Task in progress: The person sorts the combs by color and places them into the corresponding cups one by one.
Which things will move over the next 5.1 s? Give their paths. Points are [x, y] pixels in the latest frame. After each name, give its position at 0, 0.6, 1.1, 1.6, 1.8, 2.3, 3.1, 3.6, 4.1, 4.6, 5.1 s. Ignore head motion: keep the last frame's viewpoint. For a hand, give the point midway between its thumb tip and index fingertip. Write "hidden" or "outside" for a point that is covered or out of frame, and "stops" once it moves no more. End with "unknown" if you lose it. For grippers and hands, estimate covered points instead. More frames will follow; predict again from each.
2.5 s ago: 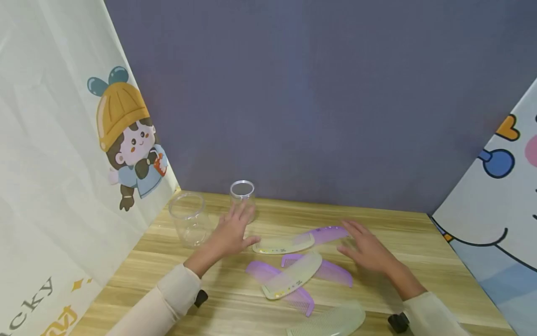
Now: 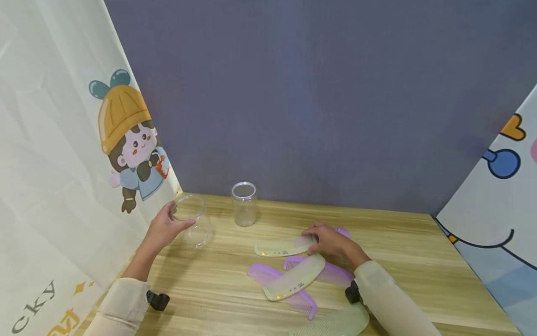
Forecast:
pale yellow-green comb: [285, 246] [286, 247] [287, 245] [286, 243] [285, 241] [280, 234] [269, 218] [260, 210] [239, 209] [223, 212] [218, 208]
right hand: [307, 246] [308, 244] [309, 242] [309, 239] [308, 238] [304, 230] [293, 216] [284, 209] [265, 207] [247, 211] [239, 204]

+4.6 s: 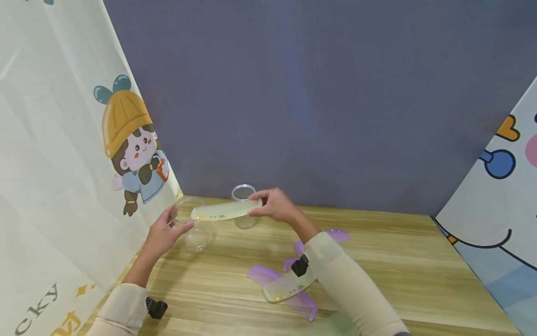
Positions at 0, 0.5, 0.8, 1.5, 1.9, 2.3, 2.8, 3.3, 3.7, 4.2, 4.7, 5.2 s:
pale yellow-green comb: [227, 211] [221, 207] [219, 202] [194, 228] stops
right hand: [250, 209] [242, 202] [238, 193] [247, 196] [258, 204] [268, 211] [280, 217] [294, 225] [302, 230] [310, 238] [314, 248] [317, 263]

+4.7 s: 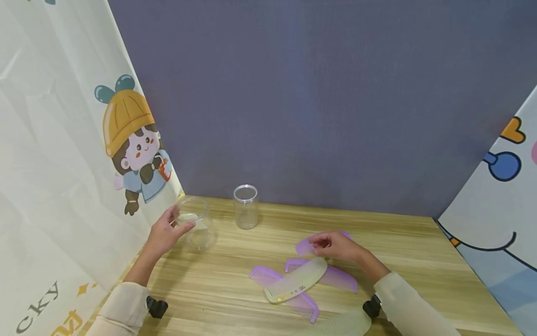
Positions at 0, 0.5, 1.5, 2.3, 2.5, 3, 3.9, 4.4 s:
pale yellow-green comb: [297, 281] [297, 281] [297, 281] [297, 278] [297, 277] [296, 279] [295, 272] [292, 264]
right hand: [315, 249] [318, 264] [318, 272] [319, 266] [319, 265] [319, 267] [321, 259] [318, 253]

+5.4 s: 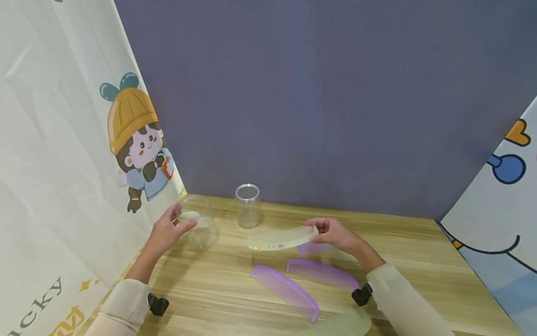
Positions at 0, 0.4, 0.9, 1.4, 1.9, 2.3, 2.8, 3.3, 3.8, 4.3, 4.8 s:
pale yellow-green comb: [284, 240] [278, 231] [269, 220] [256, 211] [241, 207] [231, 207] [218, 205] [212, 206] [200, 209] [190, 218] [190, 218]
right hand: [309, 234] [305, 228] [295, 219] [282, 210] [268, 205] [255, 205] [239, 202] [223, 202] [209, 202] [215, 212] [236, 226]

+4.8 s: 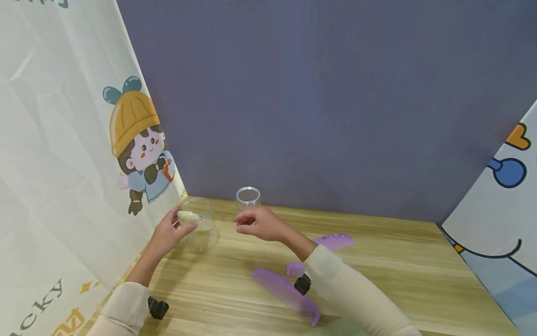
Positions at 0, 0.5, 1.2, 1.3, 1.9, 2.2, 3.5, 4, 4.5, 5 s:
right hand: [236, 228] [260, 235] [292, 250] [299, 253] [327, 277] [333, 286] [359, 325] [360, 329] [361, 327] [362, 322]

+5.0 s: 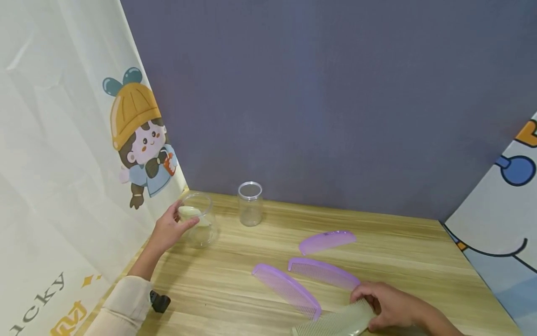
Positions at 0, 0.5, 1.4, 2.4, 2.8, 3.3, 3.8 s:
pale yellow-green comb: [336, 324] [333, 321] [330, 314] [315, 290] [308, 279] [298, 266] [288, 250]
right hand: [364, 320] [363, 313] [361, 302] [345, 281] [338, 271] [329, 261] [318, 246]

